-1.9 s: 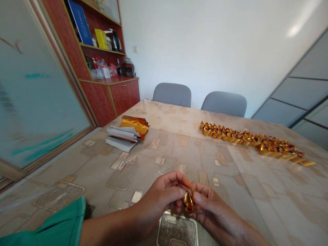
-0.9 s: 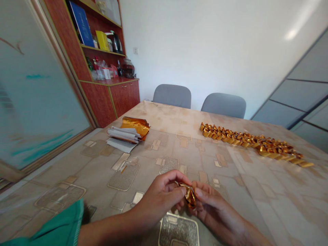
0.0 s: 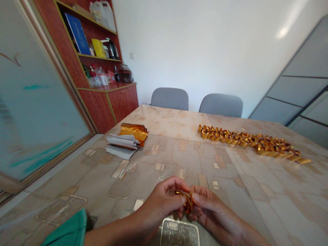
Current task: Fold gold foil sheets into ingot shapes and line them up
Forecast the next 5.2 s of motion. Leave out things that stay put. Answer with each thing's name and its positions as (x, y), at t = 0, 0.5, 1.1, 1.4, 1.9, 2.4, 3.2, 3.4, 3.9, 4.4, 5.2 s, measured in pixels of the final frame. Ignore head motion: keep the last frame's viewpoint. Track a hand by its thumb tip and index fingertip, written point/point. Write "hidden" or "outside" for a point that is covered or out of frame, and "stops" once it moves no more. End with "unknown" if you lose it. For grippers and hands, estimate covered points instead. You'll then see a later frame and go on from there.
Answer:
folded gold foil ingot: (188, 202) (194, 193) (192, 186) (191, 184) (190, 186) (191, 187) (190, 186) (193, 179) (260, 159) (257, 148) (254, 148)
left hand: (189, 203)/(188, 194) (193, 214)/(194, 183) (195, 194)/(194, 184) (194, 193)/(189, 179) (193, 194)/(188, 181) (193, 195)/(188, 184) (193, 193)/(186, 183) (190, 189)/(184, 174) (184, 189)/(184, 182) (183, 185)/(183, 183) (172, 159)/(175, 163)
right hand: (193, 198)/(185, 201) (200, 191)/(194, 191) (196, 199)/(189, 188) (195, 195)/(190, 193) (192, 198)/(190, 195) (191, 197)/(184, 190) (190, 194)/(186, 192) (197, 185)/(191, 183) (258, 158)/(258, 160) (255, 148)/(257, 151) (241, 155)/(242, 160)

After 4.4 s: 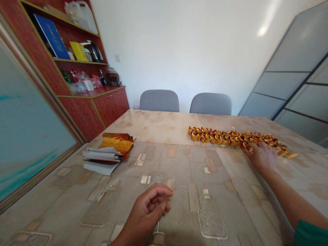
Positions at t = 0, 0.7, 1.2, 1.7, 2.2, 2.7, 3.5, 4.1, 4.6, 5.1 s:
gold foil sheet with white back: hidden (110, 142) (118, 144) (124, 146) (172, 198) (166, 208) (169, 191) (171, 192) (169, 194) (167, 194)
left hand: (169, 202)/(171, 197) (153, 174)/(157, 178) unknown
right hand: (245, 147)/(247, 150) (230, 158)/(232, 162) (192, 187)/(194, 195) (192, 188)/(190, 181) (192, 201)/(182, 193) (198, 230)/(188, 229) (190, 194)/(196, 201) (185, 204)/(182, 202) (176, 203)/(171, 198) (175, 208)/(174, 204)

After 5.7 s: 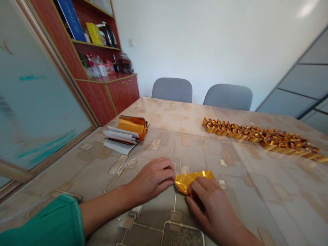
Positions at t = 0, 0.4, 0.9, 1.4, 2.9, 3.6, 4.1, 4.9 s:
gold foil sheet with white back: (191, 182) (191, 180) (191, 181) (194, 178) (196, 190) (190, 196) (184, 198) (188, 189)
left hand: (174, 180)/(174, 183) (174, 179)/(171, 180) (174, 178)/(171, 178) (184, 189)/(186, 189) (178, 192)/(188, 187) (180, 191)/(181, 187) (181, 184)/(189, 187) (180, 202)/(180, 203)
right hand: (191, 195)/(191, 201) (192, 187)/(196, 199) (194, 188)/(195, 196) (193, 190)/(184, 180) (209, 185)/(209, 185) (213, 199)/(195, 196) (190, 202)/(187, 205) (199, 194)/(195, 197)

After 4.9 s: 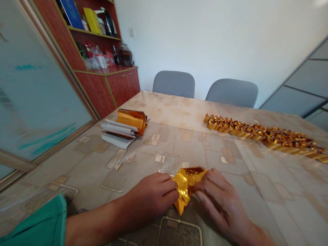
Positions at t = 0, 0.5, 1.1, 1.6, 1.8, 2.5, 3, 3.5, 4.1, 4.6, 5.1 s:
gold foil sheet with white back: (187, 185) (185, 184) (182, 181) (183, 180) (183, 179) (180, 182) (180, 182) (180, 182) (183, 180) (185, 182) (187, 182)
left hand: (178, 199)/(179, 199) (177, 197)/(174, 201) (174, 186)/(166, 189) (177, 190)/(174, 191) (177, 199)/(178, 198) (158, 199)/(171, 193) (165, 206)/(179, 199) (160, 209)/(174, 202) (178, 206)/(182, 203) (181, 196)/(182, 197) (181, 191)/(184, 189)
right hand: (198, 191)/(194, 195) (191, 189)/(188, 192) (186, 187)/(188, 194) (188, 189)/(189, 193) (188, 189)/(190, 193) (187, 188)/(188, 194) (187, 188)/(188, 194) (186, 186)/(188, 193) (187, 187)/(189, 189) (187, 187)/(180, 172) (188, 188)/(185, 171)

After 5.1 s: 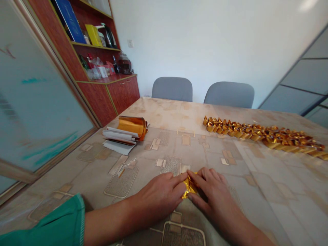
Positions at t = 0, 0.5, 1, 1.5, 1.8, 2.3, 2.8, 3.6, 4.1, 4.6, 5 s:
gold foil sheet with white back: (189, 186) (191, 186) (190, 185) (185, 185) (182, 185) (183, 186) (187, 191) (189, 201) (190, 205) (188, 197) (188, 195)
left hand: (183, 195)/(186, 193) (183, 196)/(183, 196) (182, 197)/(181, 196) (180, 195)/(181, 194) (178, 194)/(180, 184) (178, 190)/(183, 178) (180, 193)/(186, 181) (182, 193)/(180, 201) (178, 206)/(182, 211) (179, 202)/(182, 205) (180, 206)/(187, 202)
right hand: (190, 192)/(186, 174) (191, 191)/(194, 180) (199, 180)/(198, 185) (189, 193)/(191, 195) (190, 192)/(192, 196) (192, 184)/(188, 182) (199, 186)/(196, 187) (198, 207)/(199, 218) (196, 215)/(195, 218) (193, 196)/(192, 197) (196, 193)/(195, 196)

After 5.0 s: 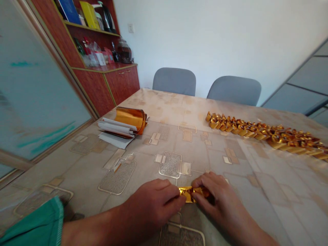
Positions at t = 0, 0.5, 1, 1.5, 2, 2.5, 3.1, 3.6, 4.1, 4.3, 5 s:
left hand: (180, 206)/(186, 201) (178, 206)/(186, 201) (178, 208)/(187, 202) (179, 210)/(187, 202) (178, 210)/(189, 202) (173, 209)/(191, 204) (172, 210)/(187, 206) (169, 212)/(186, 207) (174, 234)/(189, 204) (172, 243)/(187, 205) (164, 245)/(178, 211)
right hand: (196, 192)/(194, 195) (192, 188)/(192, 193) (192, 186)/(192, 191) (192, 184)/(193, 189) (196, 185)/(197, 185) (197, 190)/(192, 185) (191, 207)/(186, 188) (198, 226)/(189, 196) (199, 232)/(189, 200) (203, 233)/(192, 201) (202, 213)/(197, 213)

